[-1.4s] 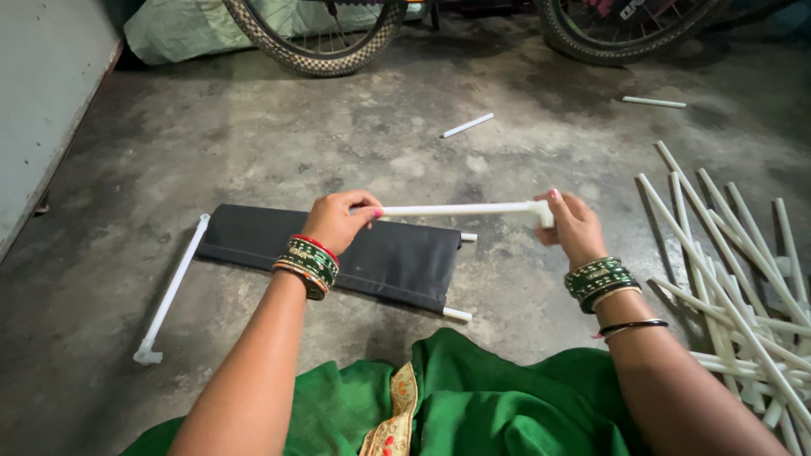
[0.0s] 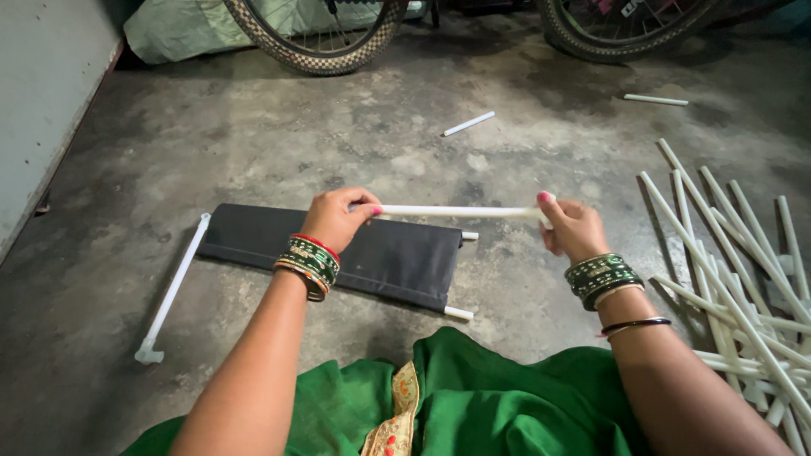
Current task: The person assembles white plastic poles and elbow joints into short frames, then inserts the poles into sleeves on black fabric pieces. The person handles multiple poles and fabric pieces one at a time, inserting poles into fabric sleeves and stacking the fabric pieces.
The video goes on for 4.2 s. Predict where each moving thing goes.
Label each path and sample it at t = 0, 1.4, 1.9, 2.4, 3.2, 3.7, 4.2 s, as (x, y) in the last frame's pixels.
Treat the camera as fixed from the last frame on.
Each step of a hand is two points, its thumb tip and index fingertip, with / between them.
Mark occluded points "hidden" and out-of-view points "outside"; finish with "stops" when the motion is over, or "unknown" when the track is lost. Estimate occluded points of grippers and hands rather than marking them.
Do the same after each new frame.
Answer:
white plastic pole: (444, 212) (437, 201) (433, 195) (440, 203) (441, 208) (436, 199) (445, 218)
white plastic elbow joint: (542, 215) (535, 200) (528, 188) (536, 192) (539, 209) (538, 194) (538, 224)
right hand: (542, 198)/(537, 217) (546, 198)/(536, 183) (546, 209)/(539, 182) (556, 195)/(542, 184) (546, 196)/(531, 200) (561, 186)/(537, 202) (536, 202)/(530, 224)

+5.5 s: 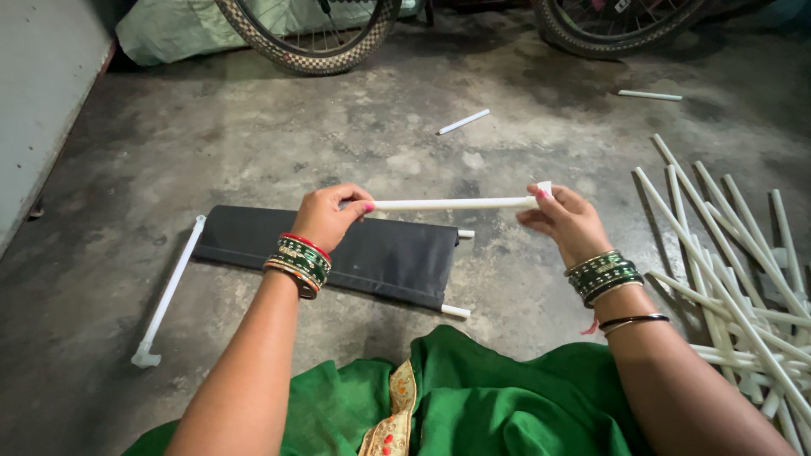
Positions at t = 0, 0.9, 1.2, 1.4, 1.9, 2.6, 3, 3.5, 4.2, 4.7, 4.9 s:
white plastic pole: (440, 204) (444, 211) (438, 207) (431, 198) (476, 204) (517, 206) (522, 202) (520, 199) (519, 200) (522, 200) (517, 204)
white plastic elbow joint: (541, 195) (545, 218) (540, 209) (548, 215) (527, 234) (540, 228) stops
white plastic elbow joint: hidden hidden hidden hidden (394, 224) (415, 226) (422, 215) (423, 197) (420, 213) (419, 208) (417, 219)
left hand: (369, 205)/(370, 205) (376, 208)/(374, 205) (367, 206)/(366, 206) (364, 202)/(362, 201) (414, 224)/(416, 213) (417, 214)/(420, 230) (424, 224)/(432, 207) (433, 233)/(430, 189) (426, 225)/(429, 200) (429, 235)/(427, 187) (416, 208)/(416, 219)
right hand: (546, 192)/(531, 192) (559, 184)/(525, 205) (549, 190)/(538, 202) (556, 196)/(545, 213) (528, 200)/(510, 207) (543, 193)/(529, 201) stops

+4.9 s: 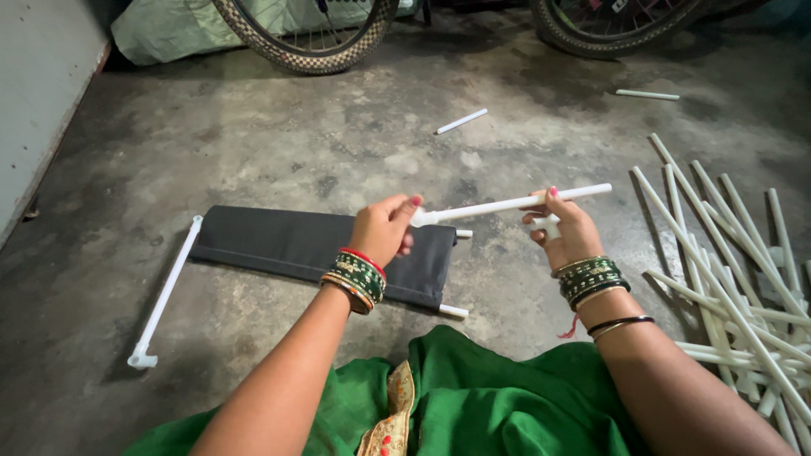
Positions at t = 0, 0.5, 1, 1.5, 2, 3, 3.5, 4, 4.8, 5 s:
white plastic pole: (520, 203) (520, 200) (509, 225) (506, 236) (497, 250) outside (724, 335) (729, 326) (680, 272) (680, 272)
white plastic elbow joint: (546, 225) (547, 224) (534, 242) (528, 246) hidden hidden hidden hidden hidden hidden
white plastic elbow joint: (419, 218) (419, 213) (424, 323) (439, 286) (457, 242) hidden hidden hidden hidden hidden
left hand: (418, 206)/(419, 217) (424, 216)/(422, 203) (410, 231)/(409, 238) (426, 327)/(441, 319) (465, 247)/(454, 230) outside (793, 405)/outside (753, 390)/(776, 355) (713, 331)/(713, 298) (625, 305)/(618, 274)
right hand: (552, 189)/(537, 198) (553, 189)/(539, 198) (528, 209)/(515, 219) (521, 219)/(512, 228) (505, 221)/(493, 222) outside outside/(799, 352) outside/(810, 348) outside/(788, 291) (753, 262)/(727, 250)

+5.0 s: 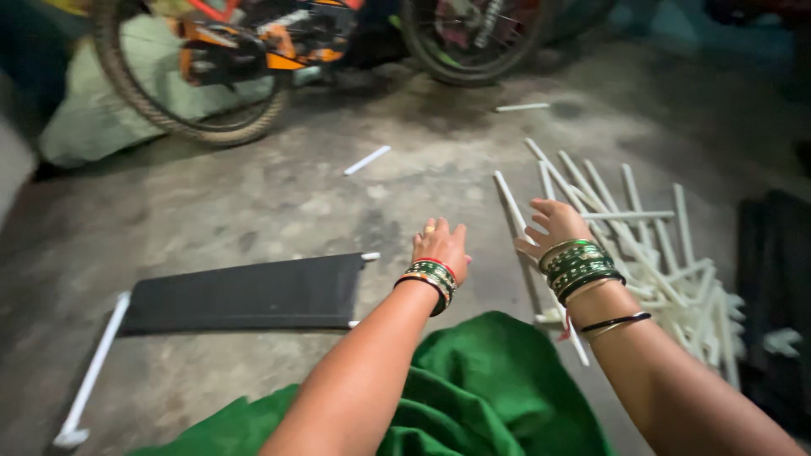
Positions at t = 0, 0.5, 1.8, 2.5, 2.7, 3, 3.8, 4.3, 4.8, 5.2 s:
white pole with elbow joint: (95, 367) (95, 367) (60, 278) (171, 238) (179, 235) (181, 230) (194, 244) (152, 287) (193, 257) (181, 223)
white plastic elbow joint: (123, 300) (123, 300) (83, 212) (227, 178) (237, 176) (239, 171) (246, 195) (228, 233) (246, 202) (233, 271)
black fabric piece with poles: (243, 298) (243, 298) (257, 254) (366, 266) (372, 270) (372, 265) (375, 281) (345, 291) (389, 285) (441, 280)
left hand: (467, 259)/(458, 237) (257, 272)/(246, 257) (56, 321)/(47, 314) (133, 280)/(128, 262) (139, 274)/(134, 264) (136, 270)/(134, 262) (176, 261)/(156, 237) (174, 256)/(178, 259) (161, 271)/(186, 247) (159, 214)/(165, 212)
right hand: (540, 202)/(534, 200) (340, 242)/(332, 240) (285, 259)/(283, 260) (330, 211)/(343, 190) (290, 212)/(302, 192) (280, 195)/(288, 184) (275, 219)/(286, 208) (256, 250)/(265, 240) (302, 220)/(308, 209) (283, 275)/(290, 266)

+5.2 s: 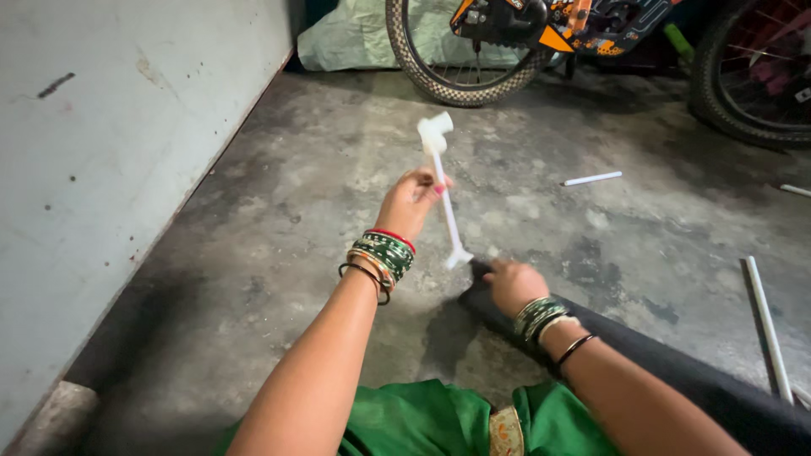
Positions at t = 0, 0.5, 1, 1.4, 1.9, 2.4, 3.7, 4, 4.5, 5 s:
white pole with elbow joint: (445, 196) (368, 237) (406, 218) (446, 202) (460, 150) (418, 189) (443, 152) (409, 210) (390, 188) (410, 188)
white plastic elbow joint: (459, 257) (389, 318) (441, 185) (517, 136) (476, 232) (438, 258) (447, 260) (428, 256) (405, 254) (438, 248)
black fabric piece with poles: (640, 358) (594, 274) (594, 264) (643, 261) (664, 309) (632, 270) (658, 309) (620, 284) (644, 284) (602, 266)
left hand: (443, 184)/(446, 183) (361, 198)/(346, 167) (391, 253)/(392, 243) (430, 230)/(422, 216) (449, 181)/(447, 137) (440, 221)/(446, 203) (455, 206)/(447, 217) (420, 214)/(398, 207) (398, 208)/(405, 201) (434, 205)/(433, 196)
right hand: (489, 277)/(495, 270) (436, 319)/(430, 302) (488, 210)/(488, 199) (550, 167)/(560, 167) (519, 247)/(522, 239) (488, 262)/(486, 250) (491, 271)/(493, 258) (481, 271)/(476, 255) (513, 254)/(509, 242) (492, 275)/(484, 261)

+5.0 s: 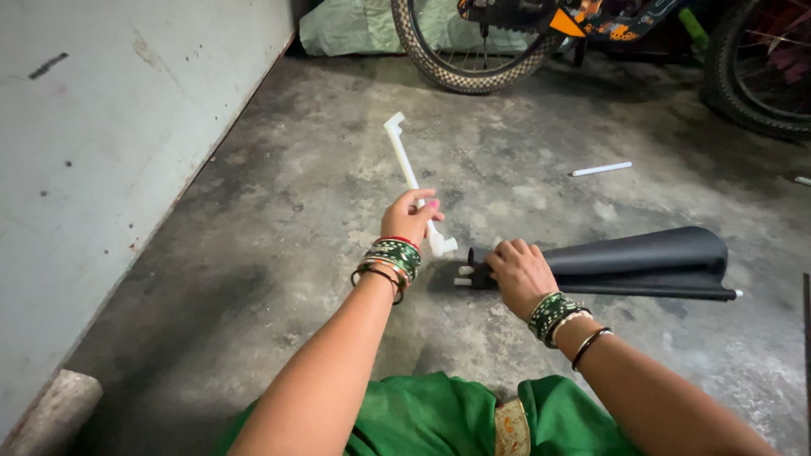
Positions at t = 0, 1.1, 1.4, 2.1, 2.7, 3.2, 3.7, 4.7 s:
white pole with elbow joint: (413, 185) (522, 249) (521, 260) stops
white plastic elbow joint: (442, 246) (596, 298) (618, 276) (611, 280) (620, 285) (611, 288) (614, 283) (624, 283)
black fabric piece with poles: (608, 263) (625, 260) stops
left hand: (437, 202)/(436, 193) (511, 252)/(511, 244) (517, 262)/(514, 260) (522, 264)/(521, 262) (532, 271)/(528, 267) stops
right hand: (496, 273)/(488, 259) (600, 283)/(585, 294) (612, 280)/(606, 270) (627, 277)/(617, 275) (633, 261)/(605, 274) (626, 265)/(599, 284) (633, 267)/(609, 284) (630, 288)/(627, 276)

